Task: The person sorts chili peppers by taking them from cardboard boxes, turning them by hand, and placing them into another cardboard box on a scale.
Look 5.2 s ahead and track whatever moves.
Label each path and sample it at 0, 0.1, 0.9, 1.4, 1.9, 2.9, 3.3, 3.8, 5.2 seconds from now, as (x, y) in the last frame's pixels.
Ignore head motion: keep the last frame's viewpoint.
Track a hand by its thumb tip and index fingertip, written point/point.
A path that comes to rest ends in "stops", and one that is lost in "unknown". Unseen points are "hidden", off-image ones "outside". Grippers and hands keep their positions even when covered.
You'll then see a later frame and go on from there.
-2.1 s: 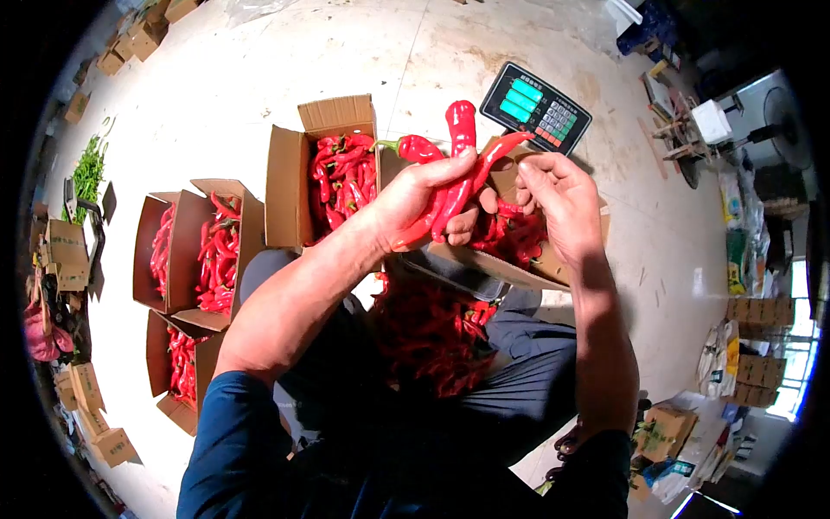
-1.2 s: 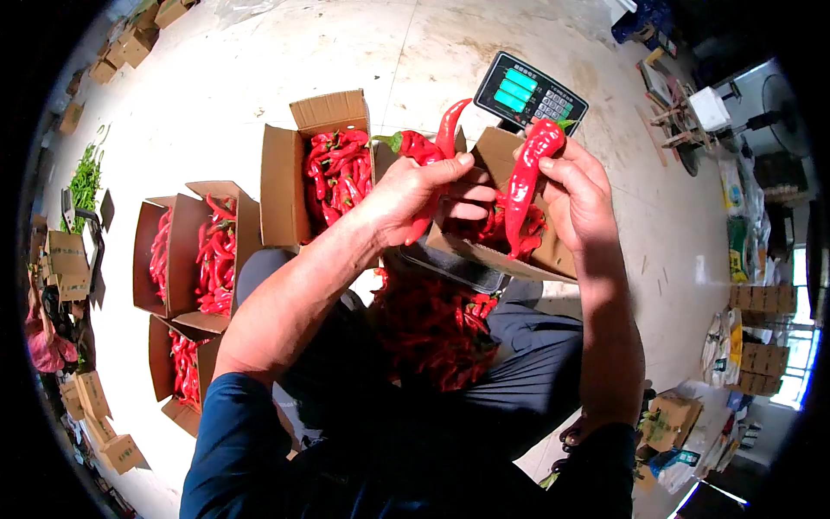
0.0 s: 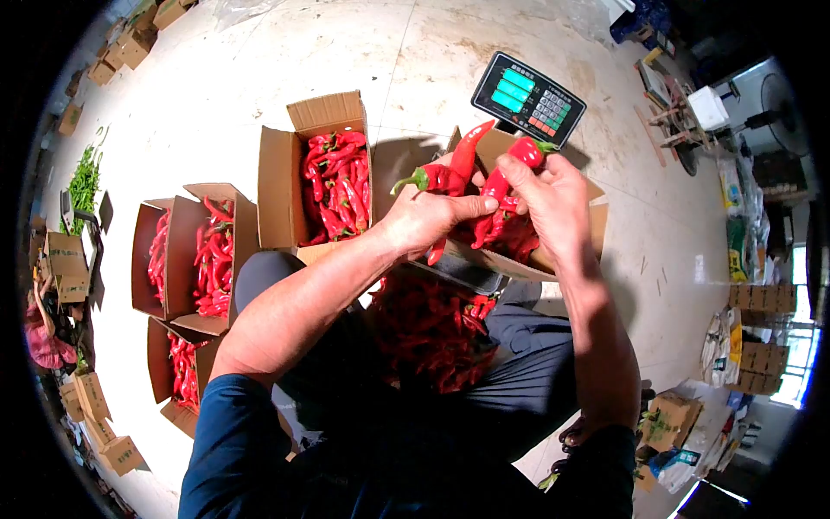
red chili pepper: (504, 182) (505, 191) (517, 194) hidden hidden hidden hidden hidden hidden
red chili pepper: (463, 158) (468, 159) (472, 159) (474, 151) (498, 202) (508, 192) (545, 200) hidden hidden
red chili pepper: (441, 188) (445, 191) (446, 188) (440, 178) (446, 192) (467, 203) (452, 185) (481, 203) (511, 194)
left hand: (498, 200)/(490, 184) (497, 198)/(493, 195) (498, 203)/(498, 195) (488, 189)/(498, 170) (485, 174)/(519, 201) (505, 218)/(499, 216) (487, 185)/(485, 191) (473, 203)/(466, 188) (471, 190)/(493, 158)
right hand: (504, 161)/(509, 158) (506, 162)/(505, 159) (534, 145)/(510, 151) (525, 172)/(522, 168) (523, 159)/(512, 159) (526, 166)/(513, 156) (553, 166)/(548, 157) (487, 192)/(485, 199) (551, 157)/(535, 148)

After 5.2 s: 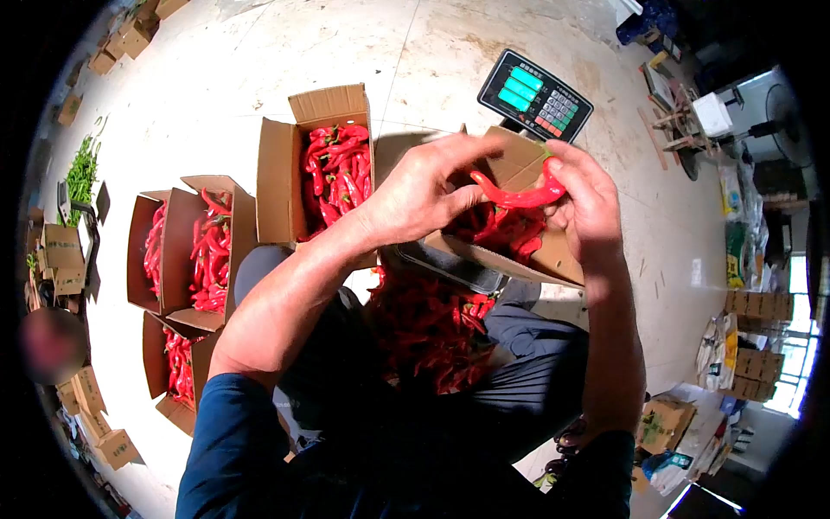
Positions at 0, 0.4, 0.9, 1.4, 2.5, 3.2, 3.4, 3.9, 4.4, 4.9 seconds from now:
red chili pepper: (521, 197) (537, 183) (535, 185) (514, 196) (511, 193) (510, 203) (509, 203) (565, 197) hidden hidden
left hand: (481, 192)/(504, 159) (489, 171)/(496, 156) (494, 174)/(497, 158) (515, 196)/(515, 181) (501, 169)/(510, 168) (502, 180)/(507, 180) (503, 185)/(507, 179) (378, 75)/(394, 83) (374, 80)/(377, 69) (490, 328)/(497, 291)
right hand: (562, 161)/(547, 150) (573, 163)/(583, 125) (572, 170)/(593, 135) (528, 192)/(500, 179) (527, 181)/(502, 180) (524, 182)/(499, 184) (523, 180)/(499, 185) (588, 174)/(586, 169) (592, 192)/(594, 185) (583, 188)/(582, 182)

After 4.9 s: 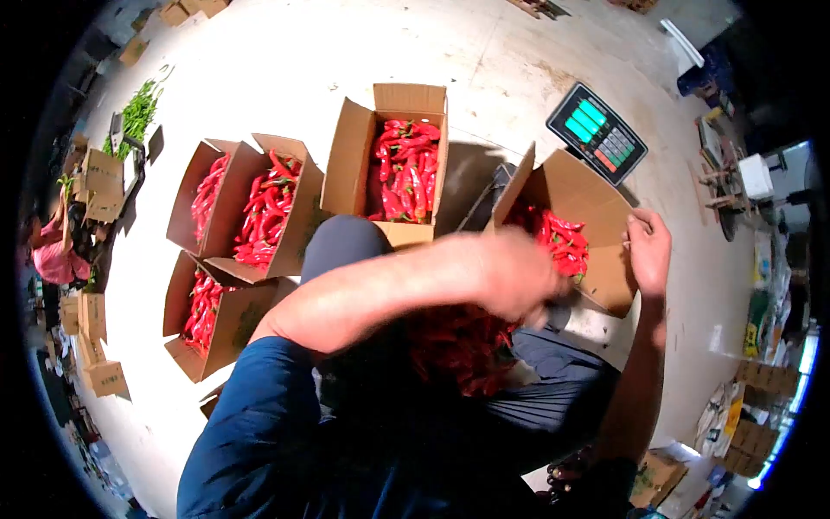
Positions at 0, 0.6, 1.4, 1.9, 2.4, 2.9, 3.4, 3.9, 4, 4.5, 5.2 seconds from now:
bunch of red chili peppers: hidden hidden hidden hidden hidden hidden (422, 131) (420, 126) (414, 117) (384, 73) (544, 116)
red chili pepper: hidden hidden hidden hidden hidden hidden hidden hidden hidden (391, 126) (545, 225)
red chili pepper: hidden hidden hidden hidden hidden hidden hidden hidden hidden (392, 79) (550, 121)
left hand: (536, 320)/(546, 289) (410, 201)/(397, 186) (408, 149)/(403, 120) (421, 148)/(406, 120) (421, 153)/(425, 123) (427, 151)/(436, 123) (424, 140)/(424, 119) (422, 132)/(423, 108) (420, 125)/(419, 99) (385, 58)/(388, 49) (542, 89)/(569, 91)
right hand: (630, 217)/(629, 212) (622, 228)/(622, 223) (599, 229)/(602, 219) (588, 234)/(588, 226) (575, 235)/(577, 221) (561, 240)/(564, 225) (558, 245)/(560, 229) (553, 242)/(556, 231) (553, 243)/(555, 231) (548, 228)/(548, 216) (563, 202)/(550, 202)

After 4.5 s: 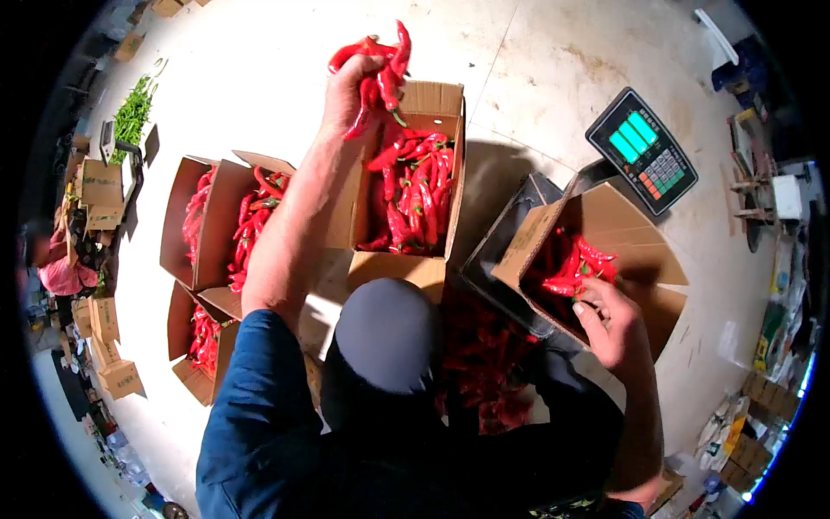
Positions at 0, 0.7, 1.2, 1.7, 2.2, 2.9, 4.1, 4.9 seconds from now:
bunch of red chili peppers: (376, 78) (632, 246) (507, 172) (508, 324) (523, 272) (565, 304) (581, 296) (560, 239)
red chili pepper: (389, 152) (581, 382) (622, 342) (627, 319) (623, 257) (703, 272) hidden hidden
red chili pepper: (388, 86) (638, 254) (511, 175) (551, 357) (585, 292) (614, 318) (600, 300) (580, 229)
left hand: (375, 58)/(380, 42) (649, 213)/(679, 198) (505, 126)/(557, 118) (503, 348)/(603, 287) (558, 279)/(615, 221) (593, 309)/(632, 268) (620, 262)/(643, 265) (578, 187)/(618, 208)
right hand: (582, 305)/(585, 284) (613, 370)/(597, 351) (631, 357)/(609, 308) (659, 289)/(621, 327) (671, 279)/(664, 251) (702, 309)/(674, 301) (630, 295)/(632, 279) (685, 273)/(677, 238)

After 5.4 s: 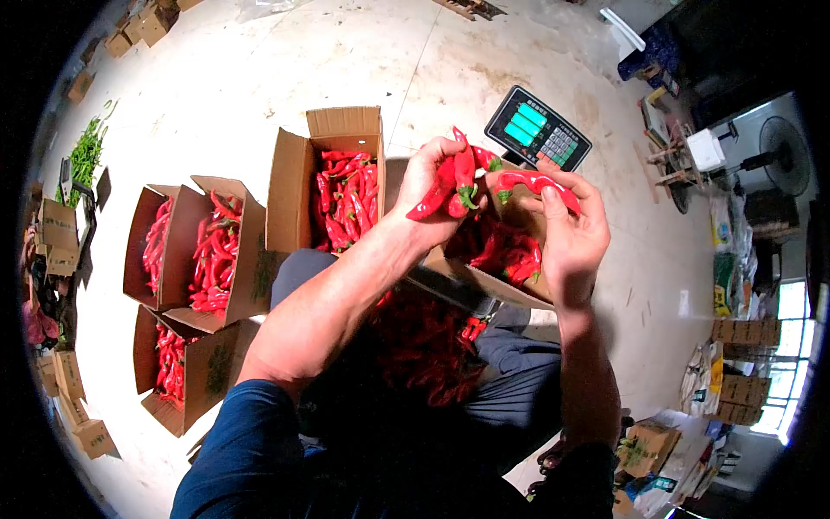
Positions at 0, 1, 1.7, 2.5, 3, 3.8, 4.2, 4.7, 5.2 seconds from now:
bunch of red chili peppers: (454, 175) (453, 162) (467, 181) (462, 169) (455, 155) (465, 164) (465, 190) (471, 192) (478, 180)
red chili pepper: (464, 166) (465, 161) (513, 194) (512, 199) (545, 178) hidden hidden hidden hidden
red chili pepper: hidden hidden hidden (466, 195) (452, 178) (491, 198) (533, 192) (520, 181) (559, 165)
red chili pepper: hidden hidden hidden hidden hidden (456, 146) (471, 162) (471, 162) (491, 161)
red chili pepper: hidden hidden hidden hidden hidden hidden (437, 224) (458, 221) (459, 195)
left hand: (458, 141)/(486, 151) (461, 125)/(483, 131) (494, 166)/(483, 138) (500, 166)/(487, 129) (483, 137)/(483, 117) (492, 136)/(489, 138) (508, 172)/(513, 160) (515, 167)/(500, 174) (484, 135)/(501, 147)
right hand: (550, 189)/(551, 169) (551, 201)/(556, 187) (508, 200)/(494, 190) (543, 182)/(505, 187) (551, 193)/(549, 183) (494, 209)/(496, 220) (539, 203)/(519, 196) (544, 192)/(528, 190) (570, 195)/(566, 182)

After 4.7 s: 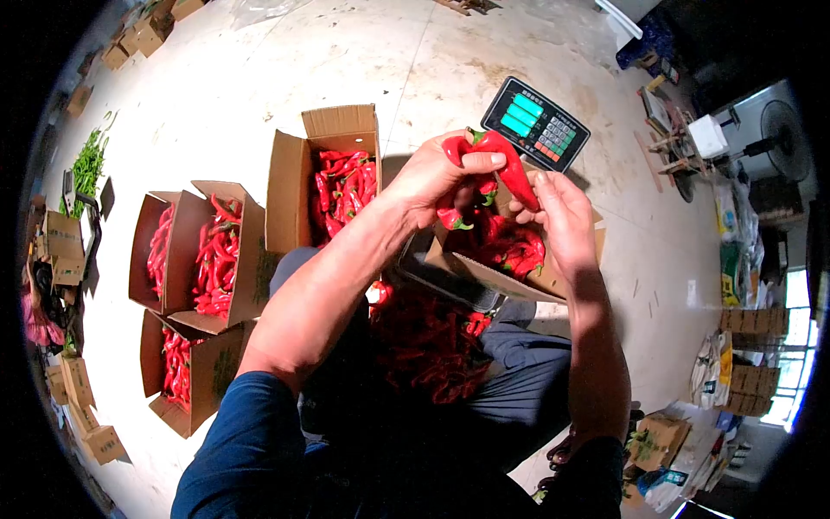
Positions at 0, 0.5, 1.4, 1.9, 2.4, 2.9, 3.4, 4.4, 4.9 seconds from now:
bunch of red chili peppers: (460, 182) (468, 169) (465, 208) (460, 223) (459, 227) (462, 191) (460, 183) (471, 176) (477, 172)
red chili pepper: (511, 169) (552, 151) hidden hidden hidden hidden hidden hidden hidden
red chili pepper: (459, 152) (481, 150) (509, 161) (506, 159) (530, 154) (561, 174) hidden hidden hidden
red chili pepper: (449, 211) (450, 186) (459, 229) (457, 232) (456, 233) (457, 192) (457, 189) (512, 161) (537, 183)
left hand: (504, 154)/(490, 162) (471, 123)/(491, 135) (516, 165)/(523, 149) (512, 164)/(514, 159) (513, 170)/(521, 161) (436, 106)/(503, 146) (421, 113)/(488, 140) (498, 153)/(494, 156) (459, 133)/(499, 118)
right hand: (537, 179)/(521, 178) (565, 181)/(561, 168) (533, 190)/(548, 173) (527, 193)/(547, 166) (562, 176)/(544, 169) (597, 170)/(576, 182) (471, 234)/(479, 209) (547, 174)/(514, 181) (547, 191)/(539, 201)

